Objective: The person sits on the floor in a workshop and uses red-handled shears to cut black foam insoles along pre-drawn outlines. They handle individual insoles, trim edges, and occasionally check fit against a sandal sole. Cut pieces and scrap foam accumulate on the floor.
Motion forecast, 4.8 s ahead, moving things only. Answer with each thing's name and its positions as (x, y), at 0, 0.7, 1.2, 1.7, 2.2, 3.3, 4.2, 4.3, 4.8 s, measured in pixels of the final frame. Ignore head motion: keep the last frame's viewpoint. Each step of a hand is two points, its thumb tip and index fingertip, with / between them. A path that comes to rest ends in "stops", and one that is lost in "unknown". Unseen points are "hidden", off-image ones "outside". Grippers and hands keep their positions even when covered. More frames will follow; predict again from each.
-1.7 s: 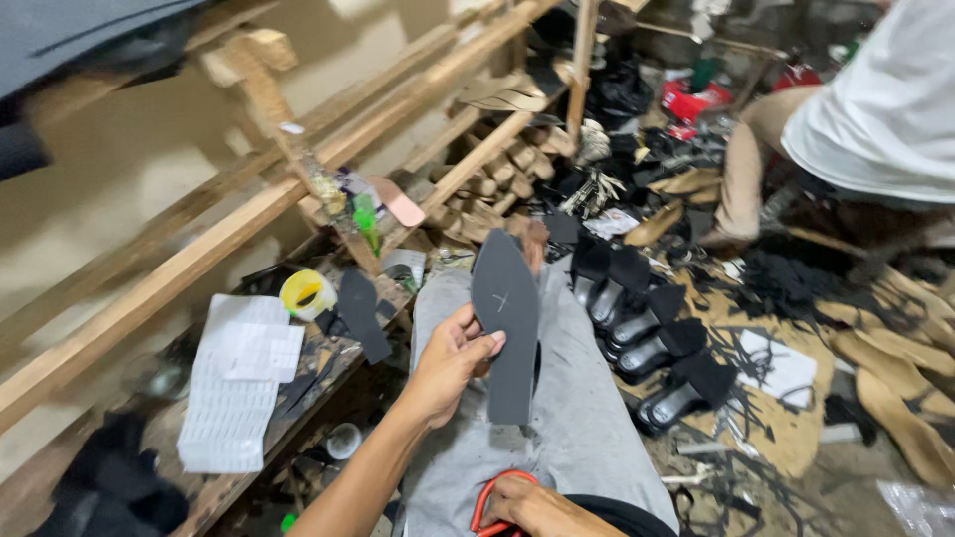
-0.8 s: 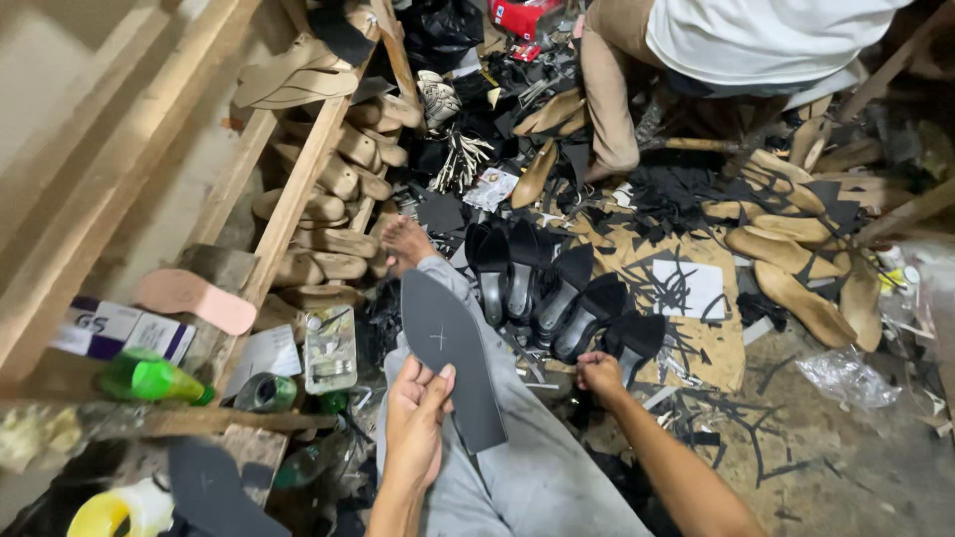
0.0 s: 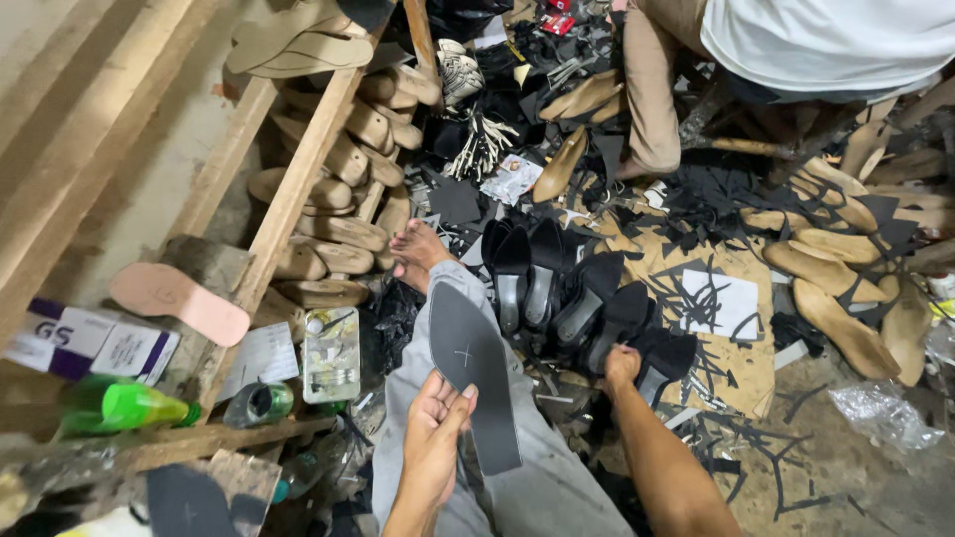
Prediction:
black foam insole with X mark: (472, 373) (446, 435) (421, 425) (458, 456) outside outside outside outside outside
glossy black sandal sole: hidden hidden (413, 514) (373, 529) outside outside outside outside outside
left hand: (475, 390)/(472, 359) (415, 480)/(431, 426) (384, 507)/(415, 498) (349, 528)/(338, 492) outside/(317, 531) outside outside outside outside
right hand: (613, 324)/(620, 328) (534, 505)/(537, 444) (456, 489)/(447, 466) (490, 466)/(477, 450) outside outside outside outside outside

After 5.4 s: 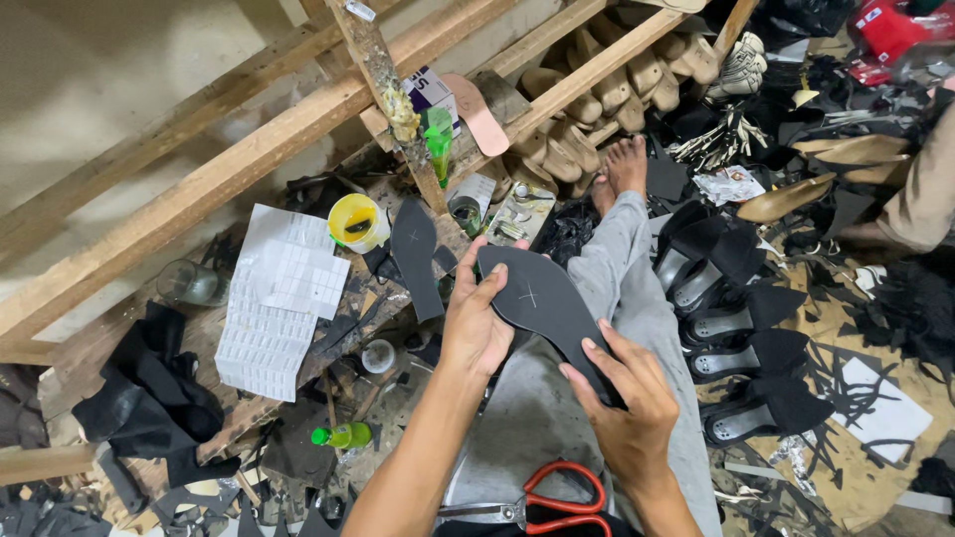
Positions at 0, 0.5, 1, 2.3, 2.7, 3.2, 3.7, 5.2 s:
black foam insole with X mark: (549, 313) (537, 310) (553, 315) (592, 323) (593, 329) (598, 334) (608, 347) (566, 325)
glossy black sandal sole: hidden hidden (569, 366) (591, 371) (593, 381) (590, 386) hidden (567, 377)
left hand: (500, 270)/(486, 237) (489, 267)/(477, 231) (534, 276)/(525, 229) (534, 256)/(553, 232) (539, 266)/(556, 245) (563, 312)/(565, 259) (575, 337)/(577, 300) (542, 280)/(536, 228)
right hand: (569, 369)/(590, 341) (560, 371)/(579, 341) (570, 366)/(587, 332) (610, 390)/(608, 345) (612, 396)/(602, 344) (603, 382)/(619, 352) (609, 373)/(614, 355) (580, 387)/(586, 354)

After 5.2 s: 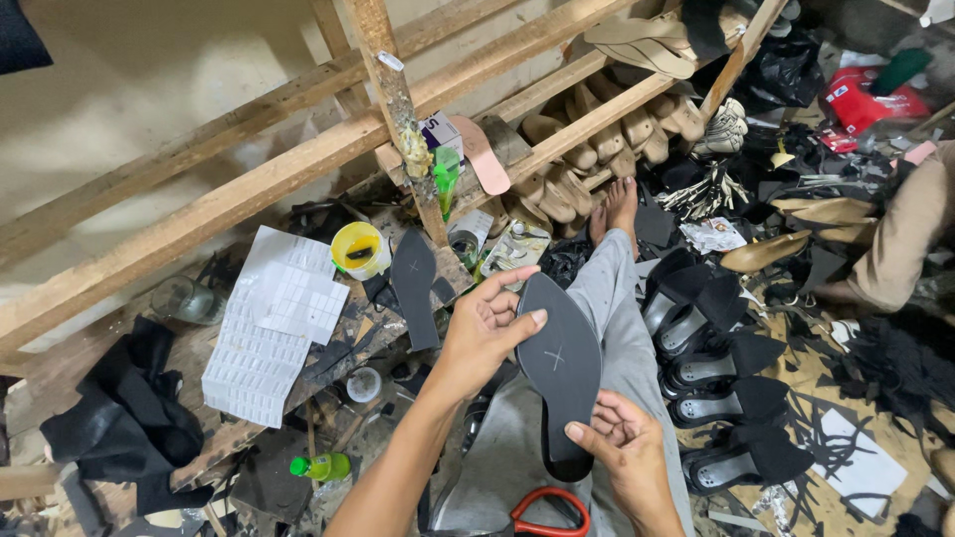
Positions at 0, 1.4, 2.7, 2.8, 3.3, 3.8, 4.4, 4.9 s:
black foam insole with X mark: (561, 365) (556, 393) (582, 407) (581, 406) (567, 407) (565, 406) (562, 395) (545, 394)
red-handled shears: (527, 521) (527, 521) (656, 404) (654, 403) (643, 395) (639, 394) (635, 393) (628, 386)
glossy black sandal sole: (561, 418) (560, 451) (582, 466) stops
left hand: (541, 321)/(537, 270) (556, 358)/(539, 309) (625, 344)/(629, 336) (623, 342)/(627, 334) (610, 339)/(616, 329) (608, 340)/(617, 328) (607, 331)/(613, 325) (597, 325)/(603, 320)
right hand: (572, 429)/(578, 395) (571, 439)/(580, 415) (611, 419)/(613, 349) (607, 415)/(599, 375) (612, 416)/(610, 390) (611, 406)/(618, 415) (610, 403)/(612, 412) (603, 396)/(598, 391)

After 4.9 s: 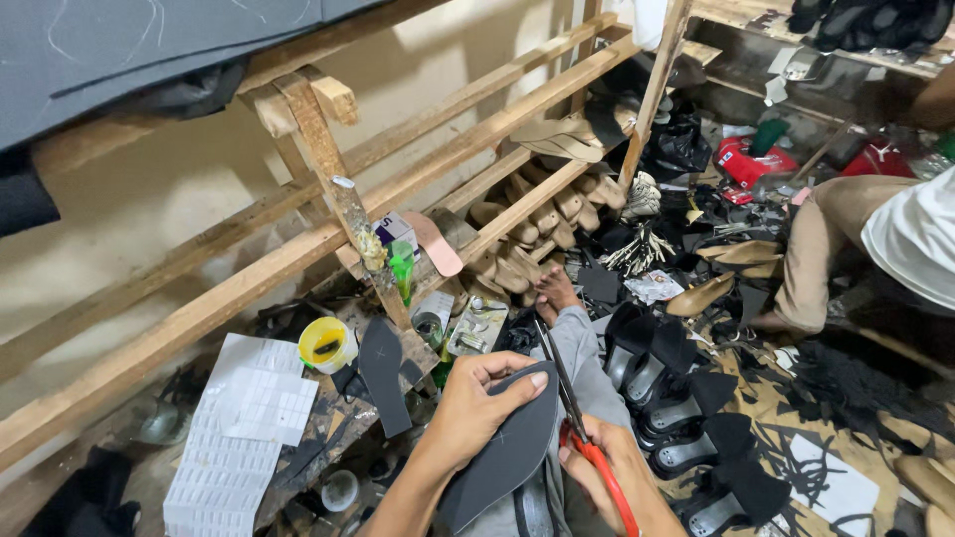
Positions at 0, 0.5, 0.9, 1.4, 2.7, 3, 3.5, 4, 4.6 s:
black foam insole with X mark: (507, 452) (512, 456) (506, 464) (484, 474) (454, 408) (453, 396) (457, 379) stops
red-handled shears: (579, 433) (585, 441) (584, 448) (592, 473) (565, 475) stops
left hand: (542, 381)/(547, 376) (548, 394)/(553, 391) (548, 401)/(554, 402) (533, 428)/(540, 425) (523, 420)/(521, 415) (520, 416)/(516, 406) stops
right hand: (562, 448)/(559, 445) (568, 458)/(572, 460) (566, 466)/(571, 466) (582, 497)/(603, 511) (547, 489)/(554, 502) (550, 492)/(562, 509) (555, 493)/(567, 506) (559, 500)/(566, 503) (562, 500)/(566, 496)

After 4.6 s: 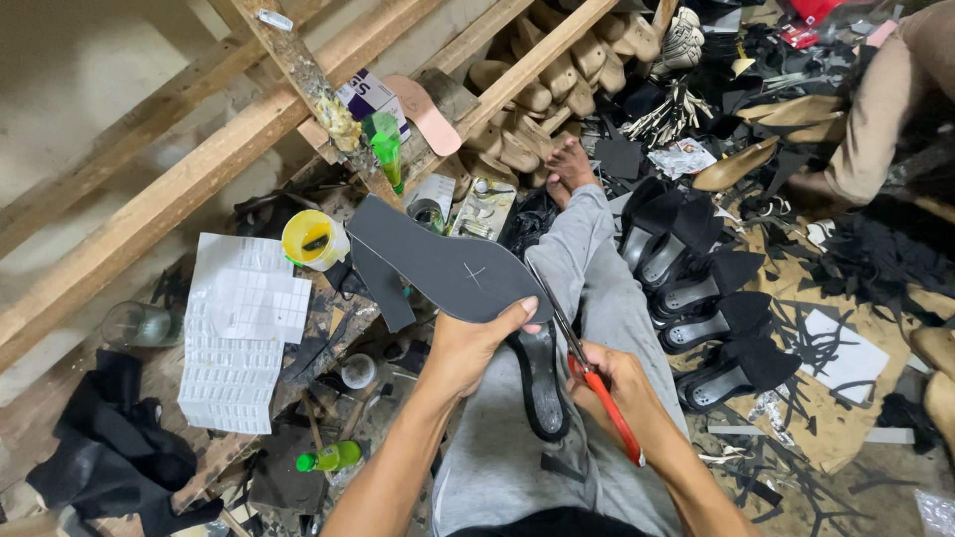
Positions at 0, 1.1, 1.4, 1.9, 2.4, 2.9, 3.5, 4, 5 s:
black foam insole with X mark: hidden (421, 340) (562, 457) stops
black foam insole with X mark: (382, 286) (382, 286) (364, 238) (434, 371) (503, 412) (515, 403) (515, 408) (512, 408) (482, 409)
red-handled shears: (582, 359) (552, 340) (591, 374) (585, 355) (586, 365) (595, 362) (598, 364) (595, 365) (602, 381)
left hand: (531, 302)/(526, 292) (409, 251)/(409, 252) (379, 224)/(363, 204) (466, 287)/(478, 285) (546, 323)/(553, 319) (554, 321)/(561, 318) (556, 322)/(563, 318) (553, 325)/(559, 319) (535, 341)/(549, 337)
right hand: (573, 388)/(578, 384) (517, 361)/(530, 347) (559, 401)/(571, 388) (564, 377)/(566, 378) (564, 396)/(555, 359) (570, 385)/(571, 363) (575, 382)/(569, 364) (583, 388)/(581, 388) (588, 410)/(598, 418)

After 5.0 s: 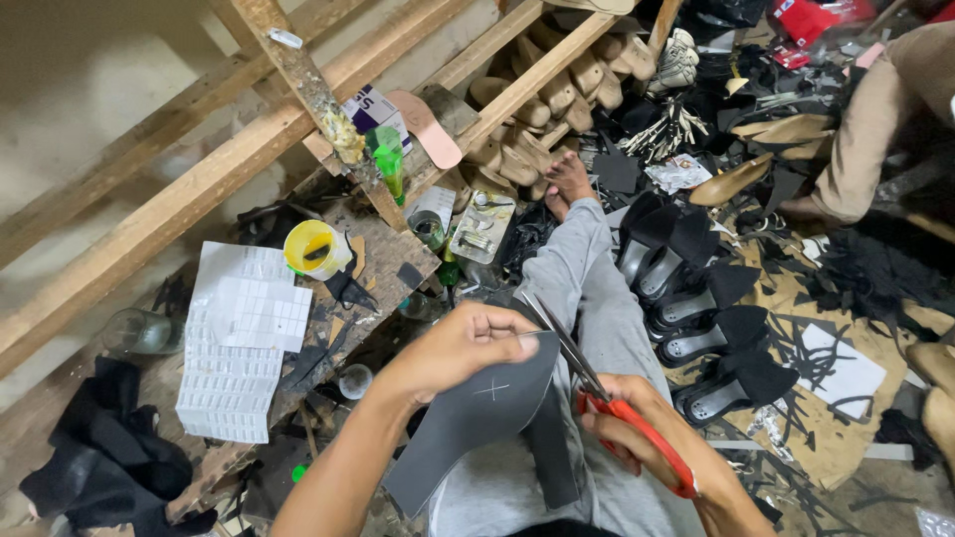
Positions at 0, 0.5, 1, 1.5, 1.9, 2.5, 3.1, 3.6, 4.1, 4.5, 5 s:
black foam insole with X mark: (475, 413) (595, 413) (497, 273) (456, 313) (450, 317) (443, 318) (440, 317) (443, 297) (446, 282) (448, 271) (454, 261)
red-handled shears: (597, 391) (625, 477) (584, 369) (574, 348) (570, 353) (565, 355) (569, 357) (571, 352) (576, 351) (579, 354) (585, 354)
left hand: (531, 350)/(545, 346) (502, 375)/(525, 342) (480, 358)/(477, 306) (526, 313)/(526, 310) (531, 309)/(527, 312) (524, 307)/(519, 308) (528, 307)/(525, 311) (523, 303)/(514, 293) (527, 301)/(518, 292) (530, 301)/(520, 293) (531, 300)/(523, 282)
right hand: (583, 420)/(593, 428) (563, 403)/(564, 413) (569, 384)/(571, 412) (575, 361)/(554, 373) (557, 357)/(532, 347) (551, 360)/(534, 350) (551, 359)/(539, 344) (563, 359)/(554, 378) (569, 360)/(559, 373) (572, 360)/(570, 382) (576, 365)/(584, 391)

